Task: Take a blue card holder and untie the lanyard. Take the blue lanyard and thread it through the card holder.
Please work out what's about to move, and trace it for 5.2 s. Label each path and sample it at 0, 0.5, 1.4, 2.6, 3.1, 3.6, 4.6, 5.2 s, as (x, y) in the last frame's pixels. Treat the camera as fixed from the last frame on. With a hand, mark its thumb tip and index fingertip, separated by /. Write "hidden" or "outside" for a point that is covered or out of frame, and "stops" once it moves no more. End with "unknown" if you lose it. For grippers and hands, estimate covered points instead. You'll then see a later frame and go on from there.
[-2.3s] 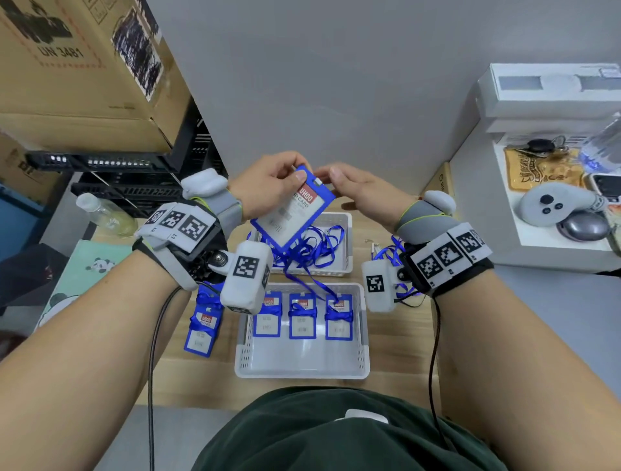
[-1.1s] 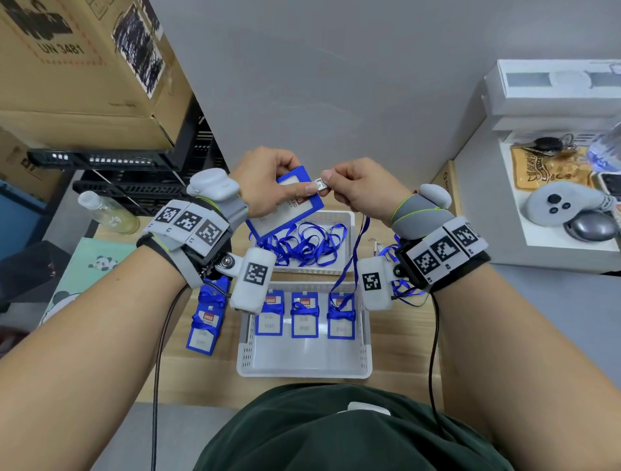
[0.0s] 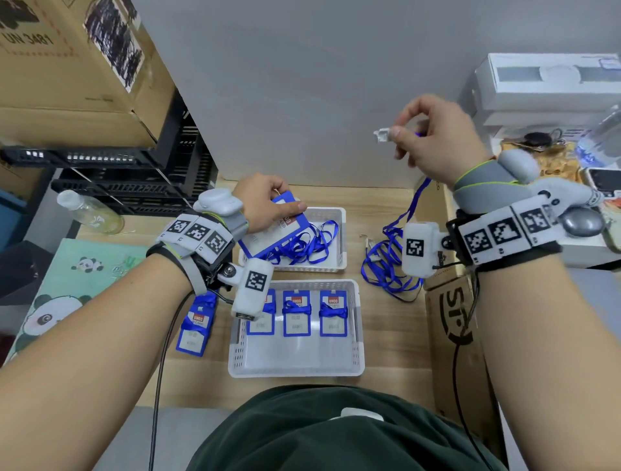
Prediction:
blue card holder: (277, 228) (272, 251) (255, 258) (248, 262) (246, 258) (264, 239) (261, 220) (261, 215)
blue lanyard with white clip: (415, 202) (378, 266) hidden hidden hidden hidden hidden hidden
blue lanyard with white clip: hidden hidden hidden (298, 243) (302, 238) (291, 199) (333, 231) (329, 227)
left hand: (308, 203)/(287, 206) (302, 228)/(283, 234) (267, 228)/(258, 239) (261, 229)/(251, 241) (261, 225)/(252, 241) (287, 201)/(290, 185) (304, 168)/(303, 182) (304, 172)/(293, 168)
right hand: (394, 130)/(395, 129) (367, 251)/(366, 247) (328, 208)/(327, 216) (313, 232)/(309, 234) (311, 217)/(307, 213) (294, 175)/(289, 168) (308, 194)/(305, 187) (294, 173)/(300, 173)

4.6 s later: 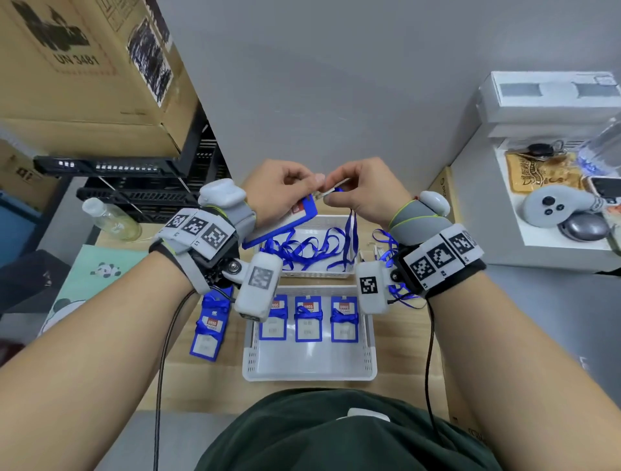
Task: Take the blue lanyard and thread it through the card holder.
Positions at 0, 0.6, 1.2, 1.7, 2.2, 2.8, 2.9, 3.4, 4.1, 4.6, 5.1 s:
blue card holder: (283, 222) (283, 217) (283, 215) (289, 206) (291, 206) (291, 208) (290, 208) (288, 208) (287, 208) (291, 206) (296, 178)
blue lanyard with white clip: (350, 233) (347, 230) (334, 224) (347, 225) (348, 227) (349, 228) (348, 227) (344, 231) (348, 226) (347, 224) (322, 220)
left hand: (324, 174)/(322, 187) (325, 177)/(314, 175) (307, 169)/(299, 175) (303, 173)/(301, 188) (307, 173)/(306, 186) (309, 175)/(307, 187) (308, 176)/(305, 188) (306, 176)/(298, 187) (307, 176)/(297, 189) (303, 171)/(286, 196) (293, 155)/(291, 170)
right hand: (327, 199)/(324, 192) (315, 179)/(319, 179) (306, 194)/(320, 191) (320, 186)/(340, 181) (323, 195)/(333, 183) (322, 195)/(329, 181) (320, 192)/(328, 179) (307, 194)/(317, 176) (328, 185)/(322, 178) (320, 186)/(319, 174) (312, 178)/(304, 193)

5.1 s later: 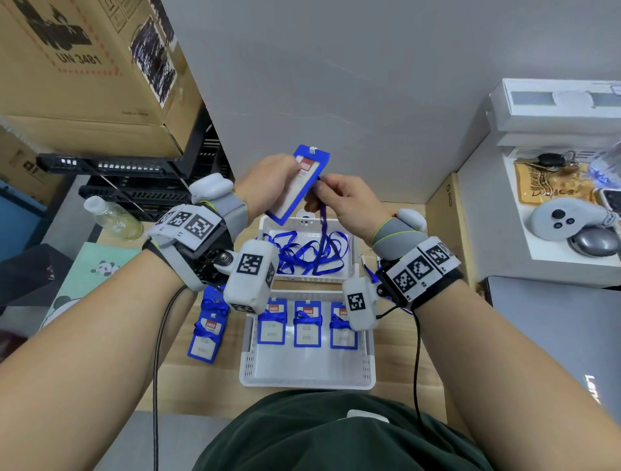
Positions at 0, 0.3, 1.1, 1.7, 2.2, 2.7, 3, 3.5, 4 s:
blue card holder: (298, 185) (301, 178) (299, 212) (313, 233) (324, 204) (315, 184) (309, 180) (293, 181) (307, 218)
blue lanyard with white clip: (323, 228) (325, 228) (338, 249) (316, 210) (323, 202) (314, 203) (308, 192) (294, 187) (310, 209)
left hand: (295, 161)/(293, 176) (293, 154)/(291, 163) (302, 219)/(306, 197) (319, 244)/(313, 230) (326, 205)/(326, 191) (320, 178)/(312, 177) (313, 174)/(305, 172) (297, 181)/(290, 169) (305, 224)/(306, 205)
right hand: (315, 184)/(306, 199) (309, 185)/(305, 202) (314, 167)/(316, 190) (322, 185)/(332, 188) (339, 206)/(340, 211) (314, 222)/(307, 205) (301, 204)/(296, 197) (303, 195)/(300, 215) (315, 191)/(322, 193)

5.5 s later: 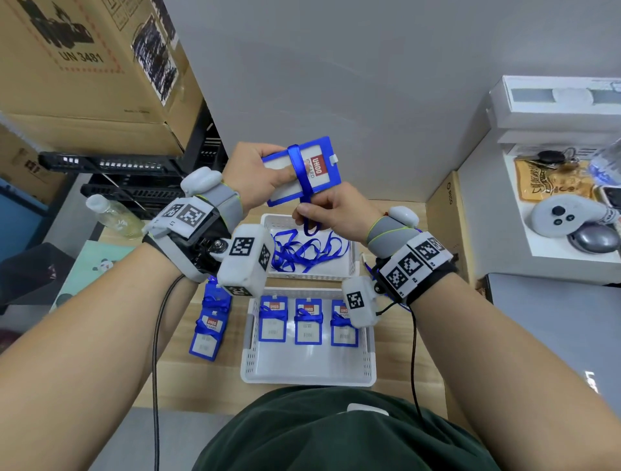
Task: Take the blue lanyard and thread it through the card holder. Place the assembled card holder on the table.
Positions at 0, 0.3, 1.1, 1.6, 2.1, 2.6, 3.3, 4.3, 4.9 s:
blue card holder: (302, 172) (283, 172) (317, 202) (307, 194) (305, 200) (303, 208) (305, 207) (256, 229) (195, 265)
blue lanyard with white clip: (302, 177) (284, 175) (322, 212) (314, 192) (310, 198) (307, 205) (314, 199) (260, 223) (196, 262)
left hand: (303, 166)/(297, 155) (286, 166)/(278, 157) (328, 206)/(318, 195) (308, 184)/(319, 168) (312, 197)/(312, 174) (316, 206)/(299, 184) (313, 204)/(311, 195) (252, 227)/(255, 226) (184, 271)/(182, 269)
right hand: (301, 205)/(300, 219) (301, 196)/(300, 208) (306, 185)/(308, 178) (310, 187)/(319, 187) (308, 194)/(312, 194) (311, 195)/(316, 191) (327, 180)/(328, 186) (257, 208)/(262, 212) (213, 254)/(215, 253)

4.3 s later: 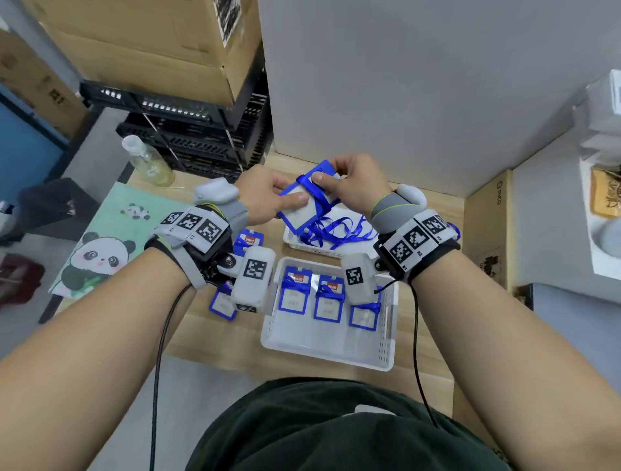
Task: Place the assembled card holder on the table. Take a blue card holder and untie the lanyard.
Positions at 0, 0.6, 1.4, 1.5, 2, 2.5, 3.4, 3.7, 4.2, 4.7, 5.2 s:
blue card holder: (310, 197) (231, 224) (220, 242) (220, 240) (220, 240) (220, 240) (220, 240) hidden hidden hidden hidden
blue lanyard with white clip: (314, 192) (233, 221) (220, 238) (220, 238) (220, 238) (220, 238) (220, 238) hidden hidden hidden hidden
blue card holder: (294, 291) (294, 291) (294, 291) (294, 291) (294, 291) (294, 291) (338, 243) (363, 215) (379, 187) (381, 181) (379, 177)
blue lanyard with white clip: (295, 286) (295, 286) (295, 286) (295, 286) (295, 286) (295, 286) (341, 238) (368, 211) (382, 182) (382, 181) (376, 182)
left hand: (306, 195)/(309, 194) (219, 228)/(217, 226) (209, 243)/(210, 227) (216, 240)/(210, 221) (285, 237)/(281, 229) (287, 262)/(294, 256) (337, 220)/(329, 211) (367, 180)/(365, 192) (379, 164)/(373, 165) (386, 156)/(378, 156) (384, 150)/(374, 154)
right hand: (312, 175)/(317, 181) (251, 216)/(252, 215) (238, 223)/(232, 224) (239, 221)/(235, 220) (293, 225)/(289, 229) (308, 280)/(314, 289) (355, 228)/(361, 243) (386, 200)/(395, 219) (378, 182)/(383, 175) (391, 154)/(396, 200) (390, 159)/(393, 197)

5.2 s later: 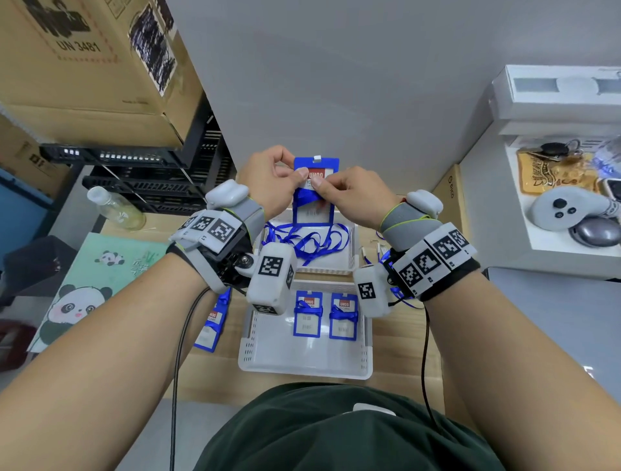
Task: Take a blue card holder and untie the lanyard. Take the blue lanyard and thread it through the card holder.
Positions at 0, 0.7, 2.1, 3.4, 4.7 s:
blue card holder: (314, 191) (302, 199) (298, 206) (273, 245) (246, 266)
blue lanyard with white clip: (310, 197) (318, 230) (375, 229) (380, 262) hidden
blue lanyard with white clip: hidden hidden hidden (309, 237) (273, 230)
left hand: (308, 167)/(299, 172) (309, 173)/(316, 172) (330, 179)/(312, 187) (296, 224)/(280, 233) (260, 242)/(260, 248)
right hand: (313, 175)/(326, 208) (338, 156)/(325, 171) (353, 166)/(352, 181) (363, 236)/(361, 239) (279, 232)/(281, 240)

